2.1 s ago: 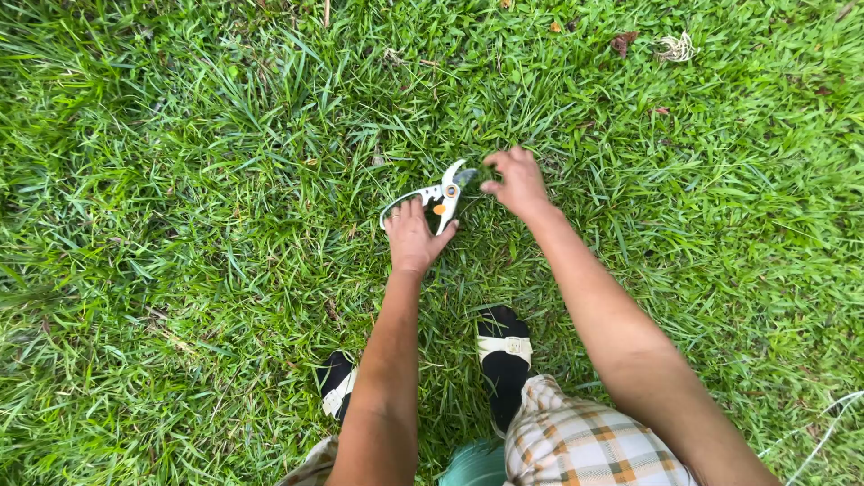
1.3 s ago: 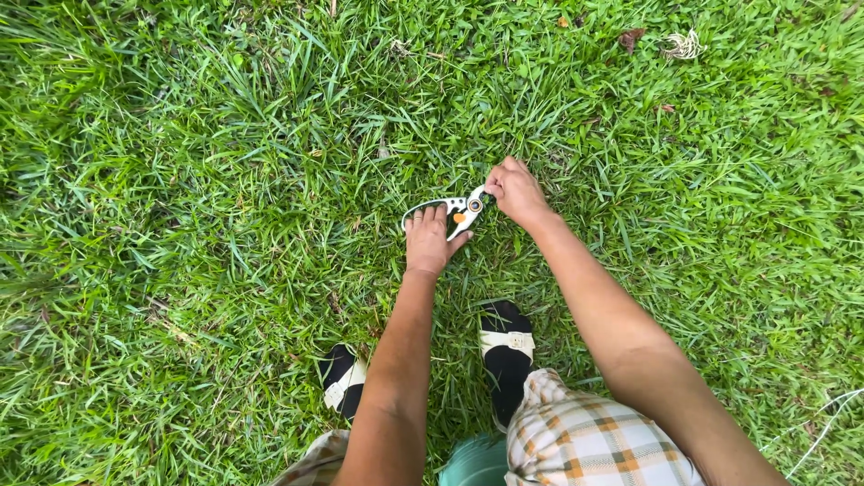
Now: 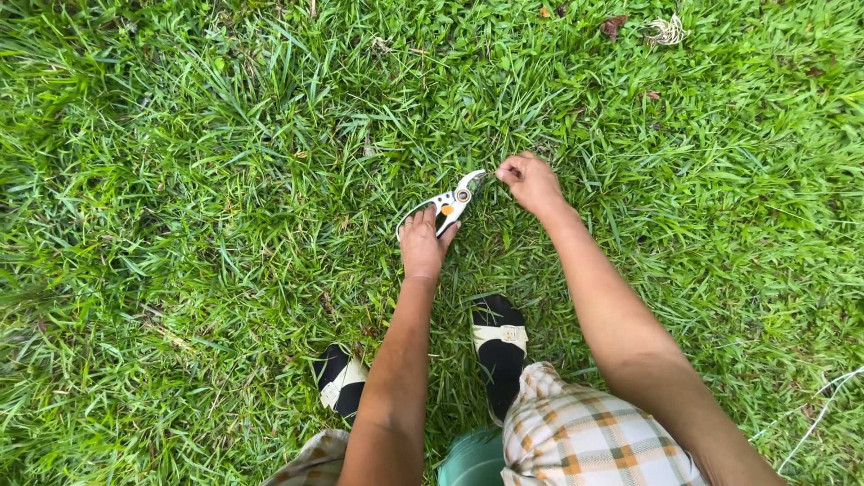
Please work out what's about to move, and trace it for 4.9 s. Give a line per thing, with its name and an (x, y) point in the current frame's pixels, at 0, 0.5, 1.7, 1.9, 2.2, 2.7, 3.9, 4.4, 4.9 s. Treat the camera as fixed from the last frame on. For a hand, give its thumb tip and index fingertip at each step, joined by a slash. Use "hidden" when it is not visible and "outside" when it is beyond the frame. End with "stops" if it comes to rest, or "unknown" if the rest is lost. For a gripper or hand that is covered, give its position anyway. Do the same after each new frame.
white pruning shears with orange latch: (447, 205) (461, 215) (478, 222) (480, 219) (472, 216) (480, 205) (430, 234) (445, 248) (459, 242)
left hand: (460, 227)/(432, 208) (478, 244)/(444, 210) (496, 247)/(463, 216) (493, 242)/(468, 218) (492, 239)/(456, 214) (495, 228)/(464, 197) (445, 265)/(413, 235) (471, 271)/(432, 252) (481, 262)/(450, 246)
right hand: (498, 178)/(500, 179) (516, 192)/(515, 190) (519, 194)/(520, 188) (520, 196)/(521, 191) (520, 194)/(525, 193) (518, 192)/(524, 189) (479, 230)/(485, 222) (489, 214)/(495, 213) (489, 214)/(493, 212)

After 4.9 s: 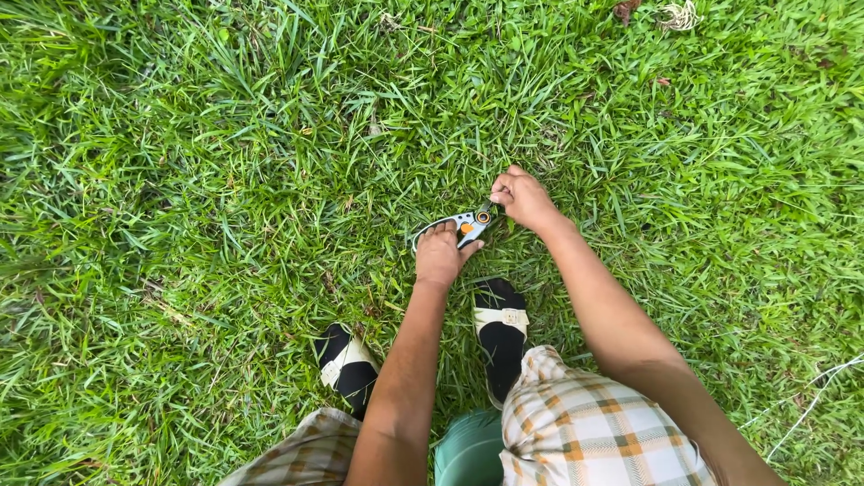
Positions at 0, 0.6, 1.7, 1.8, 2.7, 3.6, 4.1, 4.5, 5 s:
white pruning shears with orange latch: (462, 225) (446, 216) (463, 210) (462, 209) (449, 215) (441, 205) (459, 209) (422, 198) (433, 211)
left hand: (484, 245)/(452, 229) (467, 240)/(430, 215) (481, 232)/(451, 212) (479, 229)/(451, 210) (465, 243)/(435, 213) (460, 232)/(426, 206) (478, 232)/(447, 208) (452, 222)/(409, 205) (451, 239)/(418, 207)
right hand: (493, 198)/(497, 195) (497, 188)/(498, 186) (493, 181)/(496, 181) (500, 179)/(504, 177) (491, 189)/(493, 186) (494, 182)/(497, 181) (496, 182)/(497, 179) (480, 193)/(485, 178) (483, 192)/(485, 186)

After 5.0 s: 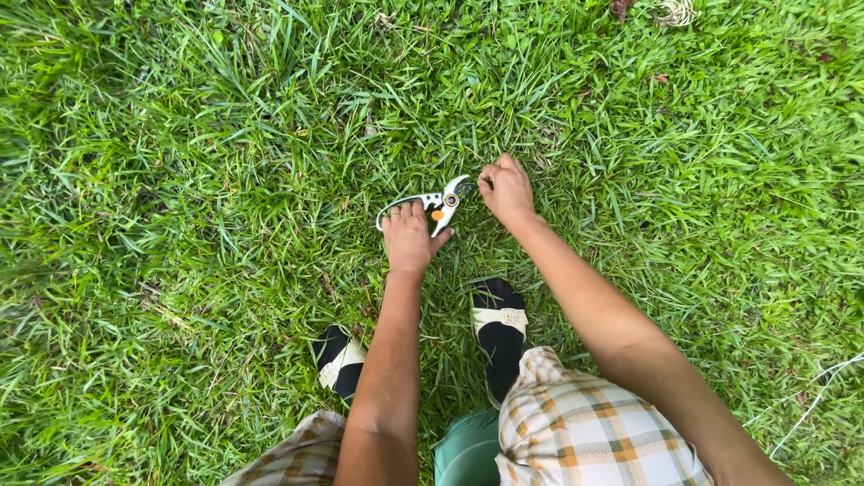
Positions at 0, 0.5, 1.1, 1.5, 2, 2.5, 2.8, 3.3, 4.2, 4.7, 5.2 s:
white pruning shears with orange latch: (432, 207) (440, 204) (417, 205) (411, 202) (433, 208) (438, 204) (434, 201) (444, 198) (410, 204) (416, 209) (399, 195)
left hand: (451, 234)/(417, 203) (456, 227)/(425, 201) (442, 229)/(401, 207) (440, 222)/(397, 208) (459, 234)/(417, 208) (459, 228)/(426, 207) (464, 227)/(420, 205) (469, 218)/(432, 197) (433, 230)/(398, 209) (435, 232)/(404, 210) (425, 218)/(385, 201)
right hand: (481, 187)/(484, 181) (476, 182)/(478, 178) (459, 175)/(460, 172) (451, 192)/(456, 182) (463, 179)/(468, 174) (466, 178)/(472, 172) (472, 169)/(475, 164) (468, 164)/(472, 159) (458, 178)/(459, 176) (453, 181)/(451, 178) (468, 182)/(466, 165)

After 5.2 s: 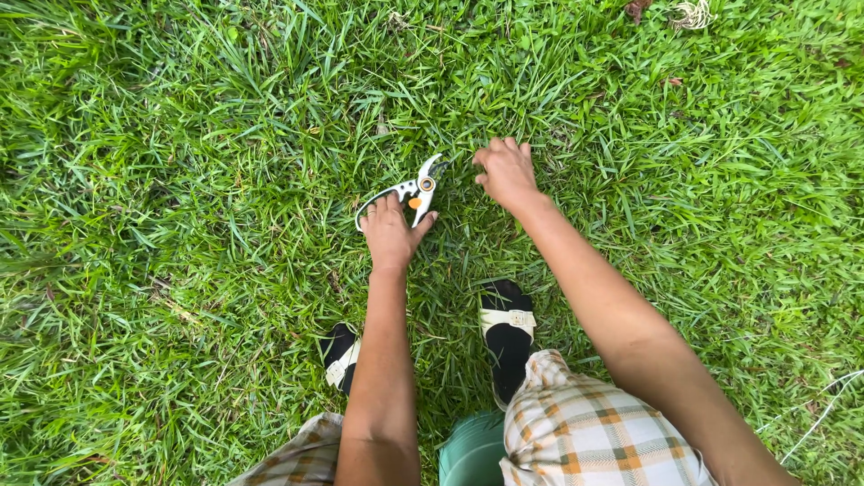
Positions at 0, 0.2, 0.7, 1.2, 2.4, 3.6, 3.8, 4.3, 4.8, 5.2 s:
white pruning shears with orange latch: (409, 194) (410, 195) (449, 214) (452, 216) (443, 213) (461, 209) (459, 208) (466, 211) (477, 207) (474, 209)
left hand: (434, 218)/(395, 200) (435, 222)/(399, 206) (464, 242)/(436, 208) (464, 247)/(438, 213) (459, 240)/(430, 210) (481, 234)/(447, 204) (475, 230)/(448, 208) (485, 239)/(451, 207) (493, 232)/(465, 205) (495, 239)/(457, 205)
right hand: (478, 182)/(476, 166) (475, 208)/(475, 185) (507, 204)/(515, 196) (505, 203)/(509, 196) (499, 193)/(499, 187) (502, 184)/(505, 181) (505, 185)/(510, 179) (517, 196)/(518, 190) (519, 189)/(518, 183) (530, 190)/(527, 185)

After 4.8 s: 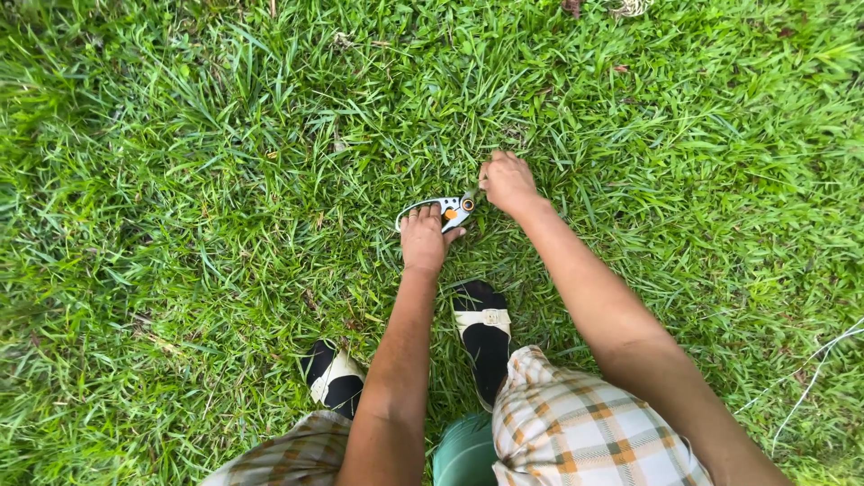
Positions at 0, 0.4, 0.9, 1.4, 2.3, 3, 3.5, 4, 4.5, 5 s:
white pruning shears with orange latch: (447, 209) (443, 211) (463, 207) (450, 201) (478, 201) (486, 208) (483, 207) (494, 200) (502, 197) (503, 197)
left hand: (465, 232)/(436, 208) (467, 239)/(426, 209) (481, 233)/(450, 203) (473, 229)/(434, 198) (495, 230)/(462, 198) (496, 239)/(470, 199) (497, 237)/(468, 203) (511, 232)/(479, 193) (514, 225)/(490, 196) (517, 224)/(491, 194)
right hand: (486, 187)/(484, 181) (497, 186)/(494, 182) (501, 188)/(498, 186) (536, 162)/(533, 158) (531, 194)/(529, 181) (539, 192)/(537, 190) (545, 185)/(544, 185) (539, 179)/(543, 175) stops

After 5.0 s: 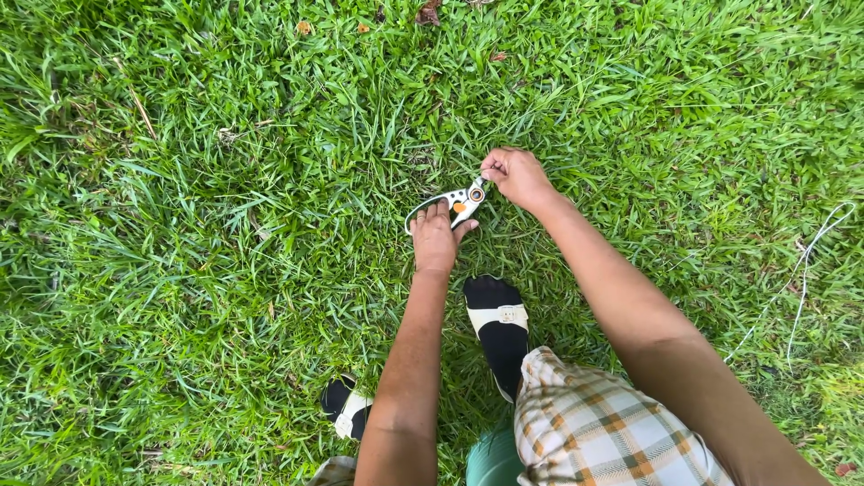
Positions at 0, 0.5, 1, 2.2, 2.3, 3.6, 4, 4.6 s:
white pruning shears with orange latch: (455, 203) (456, 204) (456, 200) (434, 207) (439, 211) (466, 201) (444, 210) (466, 187)
left hand: (478, 224)/(442, 203) (485, 228)/(439, 201) (480, 222)/(444, 201) (450, 240)/(414, 206) (457, 243)/(422, 208) (481, 223)/(451, 200) (470, 234)/(425, 209) (486, 211)/(449, 184)
right hand: (483, 175)/(486, 170) (483, 174)/(486, 168) (484, 172)/(486, 167) (499, 192)/(516, 189) (505, 187)/(516, 183) (510, 180)/(515, 176) (515, 178)/(534, 165) (508, 157)/(514, 153)

